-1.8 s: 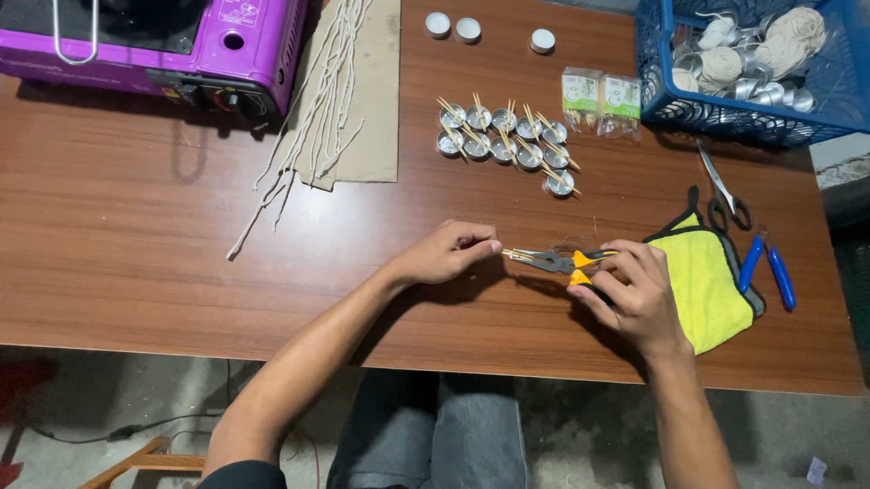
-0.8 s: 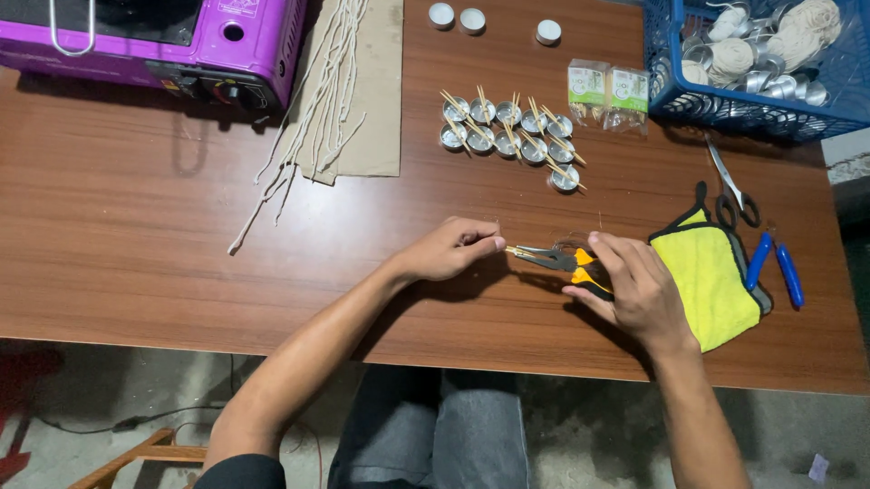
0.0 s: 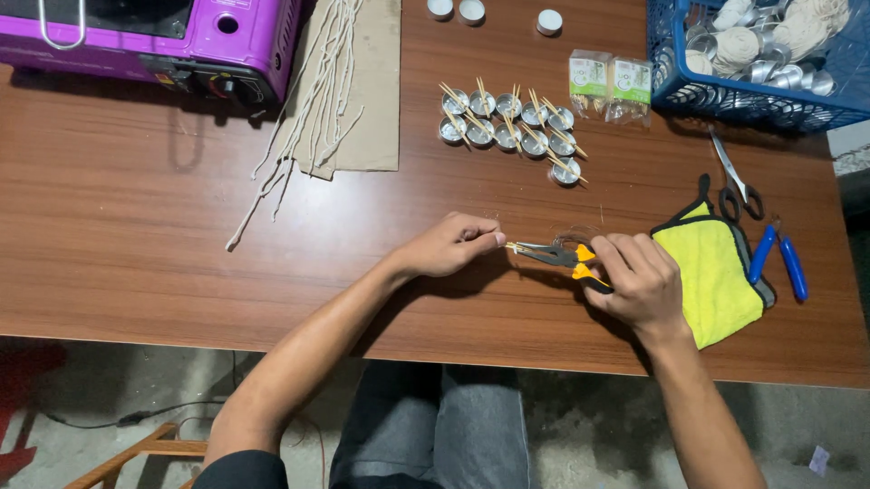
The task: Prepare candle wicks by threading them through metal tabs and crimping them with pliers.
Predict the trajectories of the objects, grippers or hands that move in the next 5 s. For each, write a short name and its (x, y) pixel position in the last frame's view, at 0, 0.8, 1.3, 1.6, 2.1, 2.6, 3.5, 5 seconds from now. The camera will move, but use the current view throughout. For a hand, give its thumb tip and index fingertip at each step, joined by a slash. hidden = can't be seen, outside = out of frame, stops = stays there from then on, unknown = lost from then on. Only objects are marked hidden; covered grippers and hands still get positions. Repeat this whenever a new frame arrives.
left hand: (499, 238)/(480, 254) (497, 239)/(478, 256) (496, 238)/(477, 254) (496, 236)/(478, 256) (496, 237)/(478, 254) (497, 236)/(475, 252) (508, 244)/(494, 262) (511, 246)/(500, 264)
right hand: (599, 266)/(596, 245) (588, 265)/(599, 267) (587, 268)/(595, 268) (587, 269)/(596, 266) (589, 268)/(594, 268) (579, 265)/(583, 247) (564, 279)/(581, 245) (569, 275)/(590, 248)

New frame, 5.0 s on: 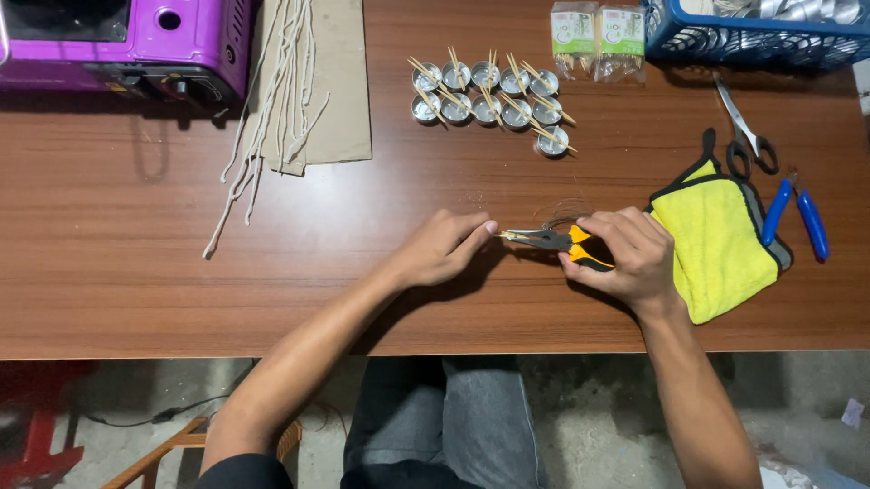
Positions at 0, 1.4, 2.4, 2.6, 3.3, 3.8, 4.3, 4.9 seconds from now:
yellow and black needle-nose pliers: (572, 243) (581, 232) (520, 262) (520, 261) (517, 255) (521, 258) (516, 251) (516, 250)
toothpick pair with wick: (507, 235) (500, 219) (489, 202) (489, 203) (498, 216) (502, 217) (498, 212) (497, 212)
left hand: (492, 229)/(483, 248) (482, 215)/(470, 236) (471, 206)/(464, 233) (474, 207)/(465, 233) (480, 218)/(470, 238) (486, 219)/(474, 243) (482, 212)/(473, 236) (483, 210)/(471, 234)
right hand: (559, 253)/(580, 223) (571, 245)/(602, 253) (525, 278)/(514, 292) (525, 277)/(510, 293) (521, 275)/(505, 295) (516, 280)/(525, 257) (505, 284)/(491, 267) (505, 289)/(509, 277)

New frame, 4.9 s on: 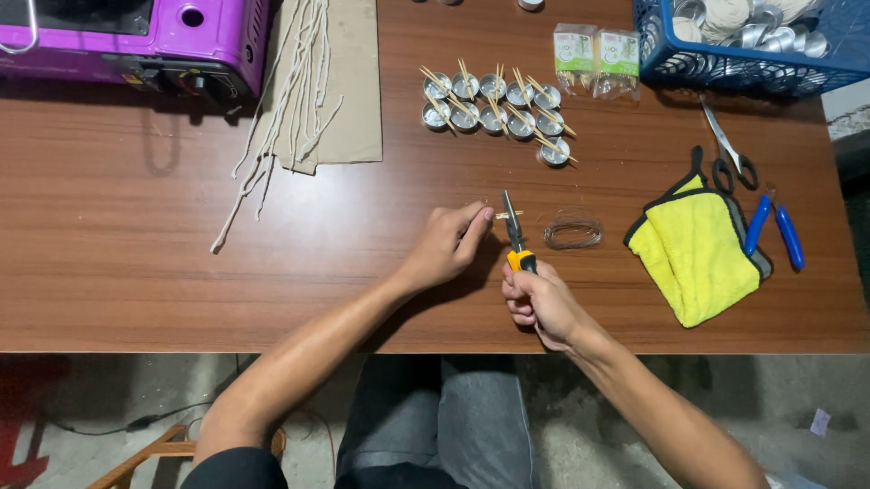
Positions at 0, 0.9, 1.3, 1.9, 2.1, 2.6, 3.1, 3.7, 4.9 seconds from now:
yellow and black needle-nose pliers: (519, 254) (519, 253) (520, 253) (517, 253) (516, 251) (554, 248) (591, 221) (573, 224) (559, 231)
toothpick pair with wick: (503, 216) (506, 219) (506, 217) (505, 220) (505, 218) (490, 202) (493, 204) (492, 205) (504, 221)
left hand: (491, 213)/(479, 237) (494, 218)/(480, 242) (490, 216)/(478, 240) (492, 219)/(480, 241) (491, 218)/(479, 239) (477, 197)/(463, 226) (478, 199)/(469, 222) (477, 197)/(467, 222) (491, 214)/(481, 235)
right hand: (508, 292)/(512, 280) (520, 299)/(492, 264) (521, 297)/(496, 268) (511, 292)/(498, 277) (513, 293)/(495, 269) (560, 298)/(541, 241) (590, 262)/(593, 252) (553, 240)/(584, 240) (541, 242)/(570, 248)

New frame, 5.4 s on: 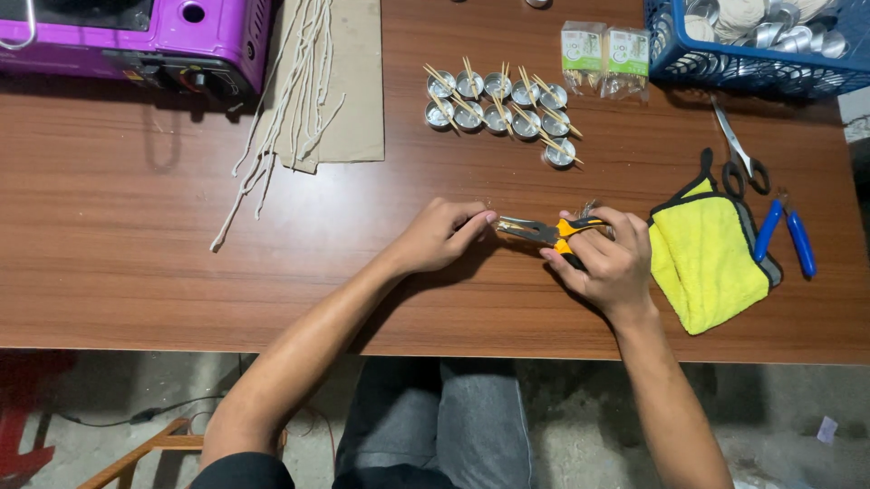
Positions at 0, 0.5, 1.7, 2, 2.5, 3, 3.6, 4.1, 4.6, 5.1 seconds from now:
yellow and black needle-nose pliers: (560, 236) (561, 238) (561, 232) (562, 233) (564, 227) (567, 225) (577, 220) (565, 255) (524, 264) (524, 261)
right hand: (543, 247)/(572, 253) (547, 249)/(585, 222) (561, 232)/(573, 216) (561, 231)/(574, 217) (580, 231)/(589, 220) (574, 227)/(592, 236) (575, 224)/(593, 227) (573, 275)/(543, 268) (535, 281)/(503, 274) (531, 273)/(496, 285)

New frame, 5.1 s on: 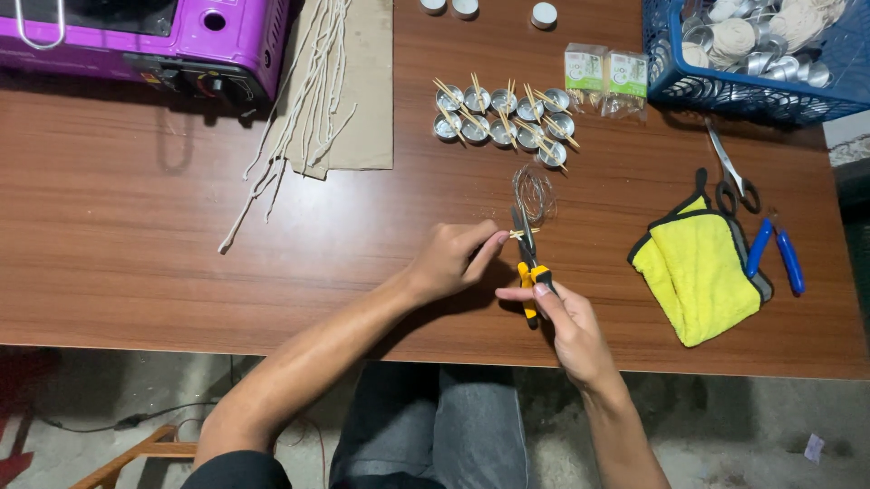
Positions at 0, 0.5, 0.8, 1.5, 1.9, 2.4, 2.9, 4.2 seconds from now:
yellow and black needle-nose pliers: (531, 269) (530, 271) (529, 269) (531, 264) (528, 263) (532, 264) (661, 247) hidden
toothpick pair with wick: (519, 234) (521, 237) (519, 235) (519, 230) (515, 229) (508, 220) (491, 196) (475, 177)
coil of thin wire: (534, 194) (534, 194) (534, 194) (534, 194) (534, 194) (534, 194) (534, 194) (680, 157)
left hand: (502, 237)/(487, 253) (502, 239)/(489, 256) (504, 236)/(491, 255) (507, 227)/(494, 251) (501, 229)/(491, 255) (496, 219)/(481, 247) (474, 196)/(464, 227) (461, 177)/(460, 209)
right hand: (539, 281)/(504, 292) (531, 294)/(536, 282) (513, 294)/(506, 279) (517, 294)/(513, 284) (517, 300)/(510, 286) (527, 309)/(516, 256) (647, 263)/(672, 236) (665, 173)/(683, 161)

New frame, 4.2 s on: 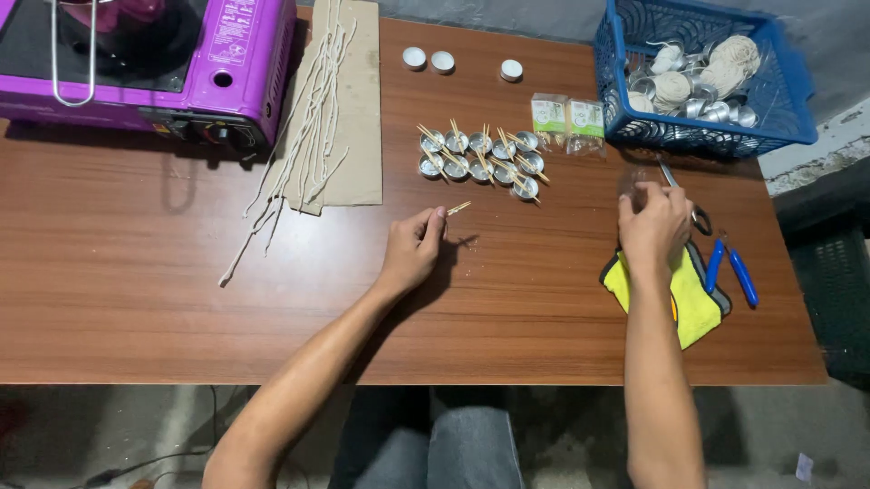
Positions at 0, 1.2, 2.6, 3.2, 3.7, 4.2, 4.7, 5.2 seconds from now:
right hand: (626, 202)/(639, 191) (527, 205)/(549, 188) (540, 157)/(535, 152) (539, 160)/(538, 160) (554, 169)/(554, 167) (552, 176)/(551, 179) (521, 209)/(554, 205) (512, 203)/(542, 200)

